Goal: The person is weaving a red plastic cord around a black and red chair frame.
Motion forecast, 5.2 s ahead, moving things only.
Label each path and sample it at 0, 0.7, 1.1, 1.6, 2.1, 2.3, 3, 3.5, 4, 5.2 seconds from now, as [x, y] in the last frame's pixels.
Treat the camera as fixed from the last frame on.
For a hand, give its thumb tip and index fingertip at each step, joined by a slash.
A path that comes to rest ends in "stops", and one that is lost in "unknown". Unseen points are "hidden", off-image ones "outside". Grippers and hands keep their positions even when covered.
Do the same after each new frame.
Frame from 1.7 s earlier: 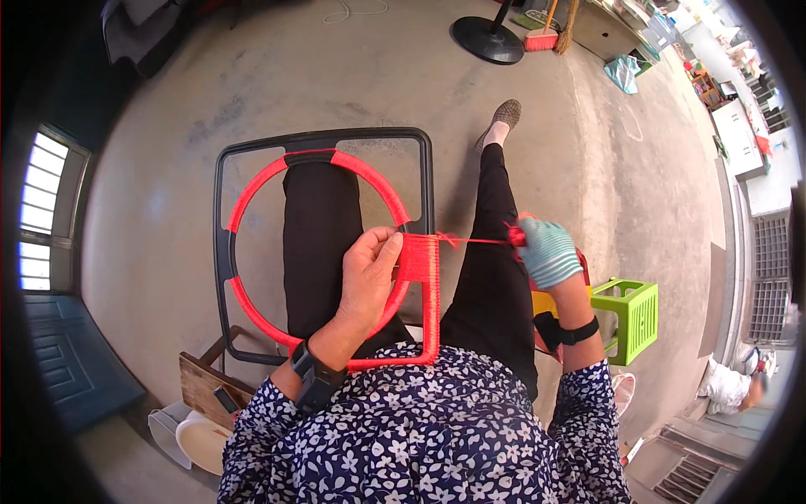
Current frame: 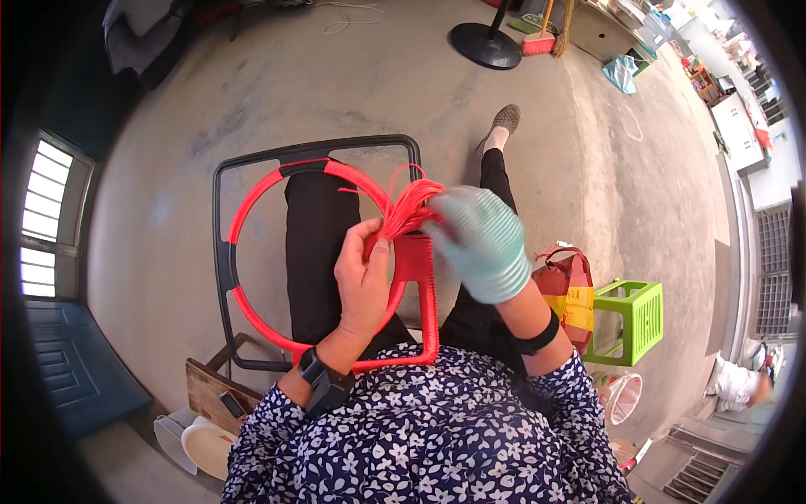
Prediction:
black and red chair frame: [322, 255] [329, 252] [325, 253] [327, 254] [325, 259] [340, 254] [339, 248] [333, 247] stops
bundle of red plastic cord: [411, 208] [459, 218] [506, 252] [474, 249] [568, 245] [611, 261] [393, 245] [492, 210] [536, 249] [485, 253]
left hand: [386, 240]/[381, 222] [392, 239]/[404, 234] [397, 238]/[401, 231] [407, 242]/[407, 238] [417, 261]/[427, 259] [434, 270]/[444, 267] [406, 250]/[412, 240] [397, 240]/[397, 233] [402, 234]/[411, 239] [402, 242]/[412, 241]
right hand: [443, 223]/[439, 205] [461, 228]/[457, 211] [518, 212]/[499, 215] [469, 216]/[465, 224] [602, 218]/[586, 222] [637, 256]/[629, 257] [442, 238]/[457, 201] [485, 205]/[488, 191] [526, 233]/[529, 233] [501, 207]/[490, 225]

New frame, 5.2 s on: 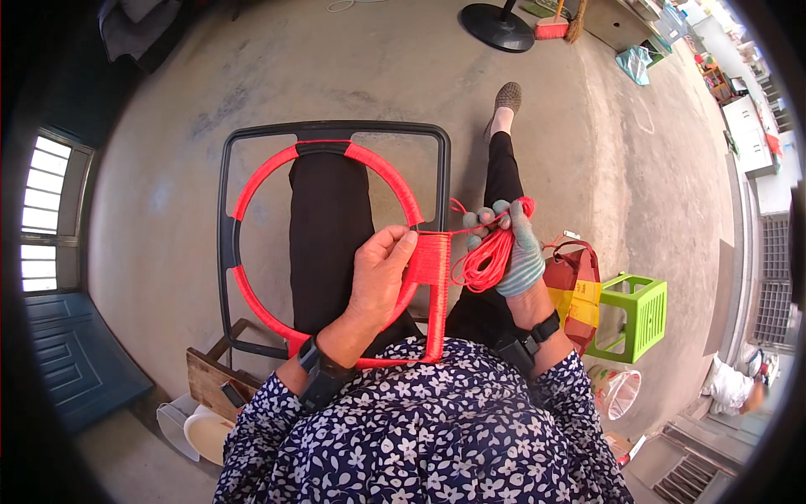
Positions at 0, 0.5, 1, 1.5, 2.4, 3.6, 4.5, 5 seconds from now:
bundle of red plastic cord: [496, 249] [472, 247] [473, 243] [476, 246] [515, 240] [528, 215] [493, 268] [622, 271]
left hand: [409, 236]/[420, 234] [417, 237]/[434, 237] [411, 232]/[412, 224] [410, 226]/[407, 221] [418, 239]/[422, 245] [402, 236]/[414, 226] [419, 240]/[422, 235] [437, 260]/[445, 252]
right hand: [516, 201]/[503, 220] [451, 219]/[452, 237] [447, 230]/[455, 245] [450, 236]/[455, 249] [506, 198]/[501, 200] [576, 220]/[567, 208] [465, 267]/[478, 277] [649, 258]/[639, 253]

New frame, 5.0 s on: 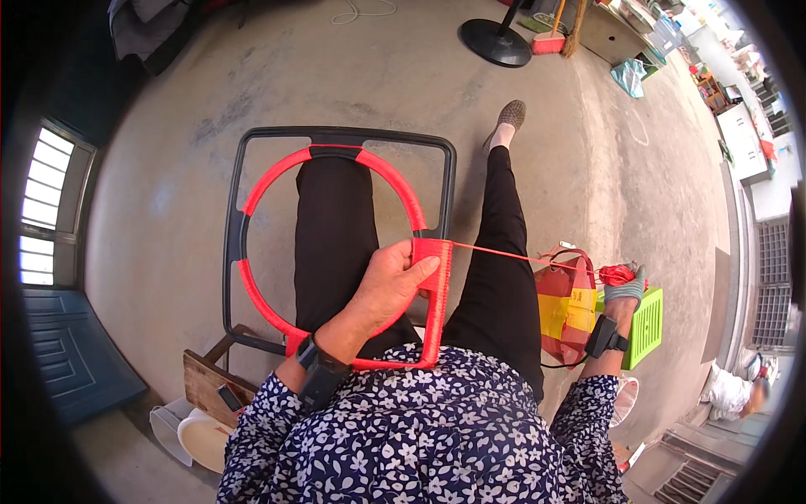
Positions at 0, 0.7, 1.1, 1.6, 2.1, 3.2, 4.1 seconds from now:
bundle of red plastic cord: [616, 275] [396, 241] [444, 224] [569, 244] [482, 286] [535, 251] [396, 216]
left hand: [437, 262]/[444, 255] [395, 238]/[402, 230] [390, 239]/[390, 219] [410, 232]/[415, 233] [409, 228]/[412, 232] [410, 232]/[419, 244] [406, 237]/[413, 229]
right hand: [642, 261]/[632, 257] [441, 224]/[464, 183] [440, 231]/[448, 205] [569, 238]/[572, 236] [471, 249]/[463, 274] [527, 225]/[535, 235] [445, 240]/[441, 226]

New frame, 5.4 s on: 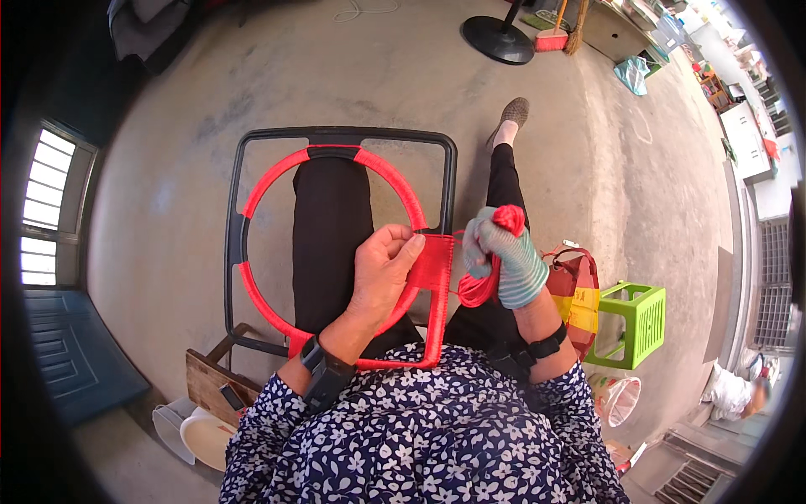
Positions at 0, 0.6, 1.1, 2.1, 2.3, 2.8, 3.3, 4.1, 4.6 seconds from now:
bundle of red plastic cord: [491, 256] [634, 295] [397, 249] [553, 249] [611, 222] [537, 244] [503, 243] [513, 242] [470, 261]
left hand: [419, 238]/[420, 237] [411, 238]/[419, 239] [404, 245]/[411, 237] [412, 238]/[418, 236] [415, 236]/[421, 236] [405, 225]/[409, 228] [406, 230]/[412, 232] [412, 243]/[409, 234] [414, 248]/[407, 240]
right hand: [483, 225]/[481, 240] [657, 283]/[643, 278] [422, 262]/[418, 221] [563, 221]/[554, 225] [631, 204]/[620, 206] [533, 208]/[523, 199] [530, 194]/[520, 212] [496, 205]/[496, 207] [444, 236]/[448, 243]

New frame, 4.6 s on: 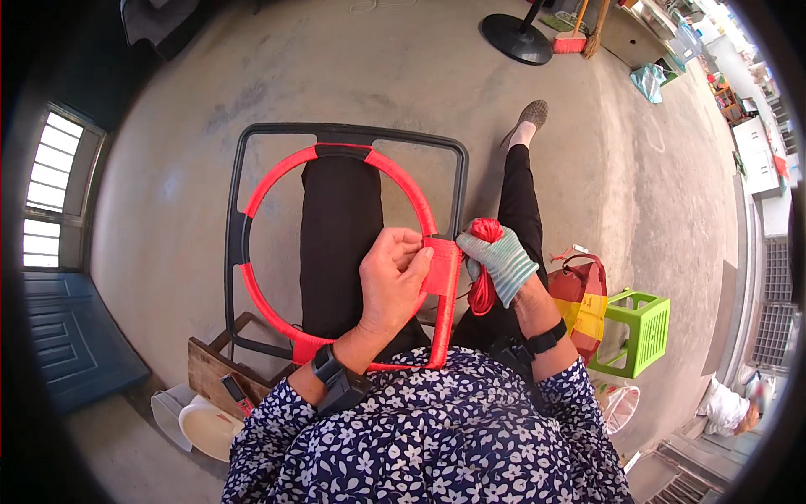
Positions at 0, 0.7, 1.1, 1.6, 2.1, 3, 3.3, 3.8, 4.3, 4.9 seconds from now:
bundle of red plastic cord: [484, 265] [480, 207] [388, 209] [538, 227] [548, 253] [496, 260] [562, 243] [460, 272] [415, 236] [522, 216]
left hand: [428, 250]/[421, 240] [408, 229]/[410, 208] [409, 238]/[418, 224] [414, 235]/[422, 222] [418, 235]/[414, 216] [429, 238]/[427, 236] [422, 236]/[427, 236] [414, 244]/[421, 238] [426, 260]/[426, 240] [421, 236]/[426, 229]
right hand: [458, 238]/[462, 245] [454, 224]/[446, 193] [465, 224]/[459, 219] [574, 213]/[555, 199] [560, 216]/[550, 208] [515, 214]/[509, 239] [584, 208]/[570, 205] [436, 245]/[429, 226] [434, 256]/[435, 212] [512, 196]/[516, 194]

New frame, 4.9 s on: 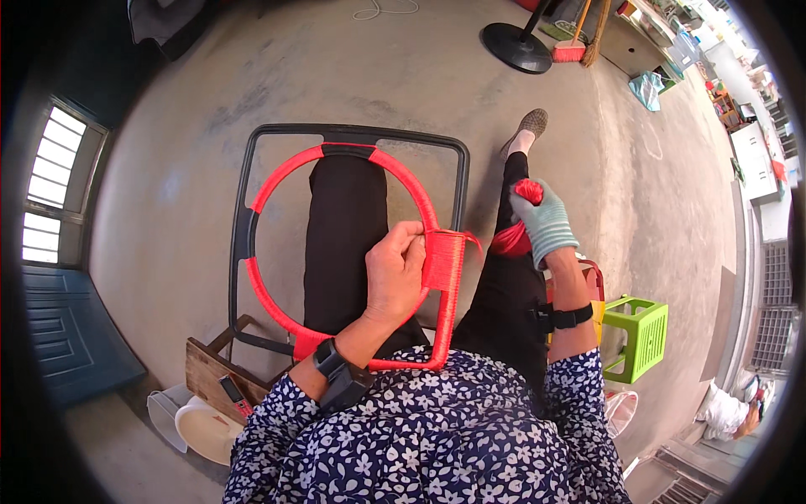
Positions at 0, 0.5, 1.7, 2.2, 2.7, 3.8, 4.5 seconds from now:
bundle of red plastic cord: [519, 220] [475, 189] [475, 196] [487, 219] [584, 262] [506, 258] [413, 191]
left hand: [420, 238]/[425, 232] [418, 231]/[419, 224] [434, 248]/[425, 241] [430, 242]/[418, 229] [423, 235]/[430, 234] [448, 248]/[458, 249] [416, 230]/[409, 208]
right hand: [509, 200]/[513, 199] [449, 177]/[456, 185] [452, 184]/[457, 193] [475, 182]/[474, 193] [608, 224]/[595, 226] [526, 208]/[519, 229] [443, 224]/[432, 197]

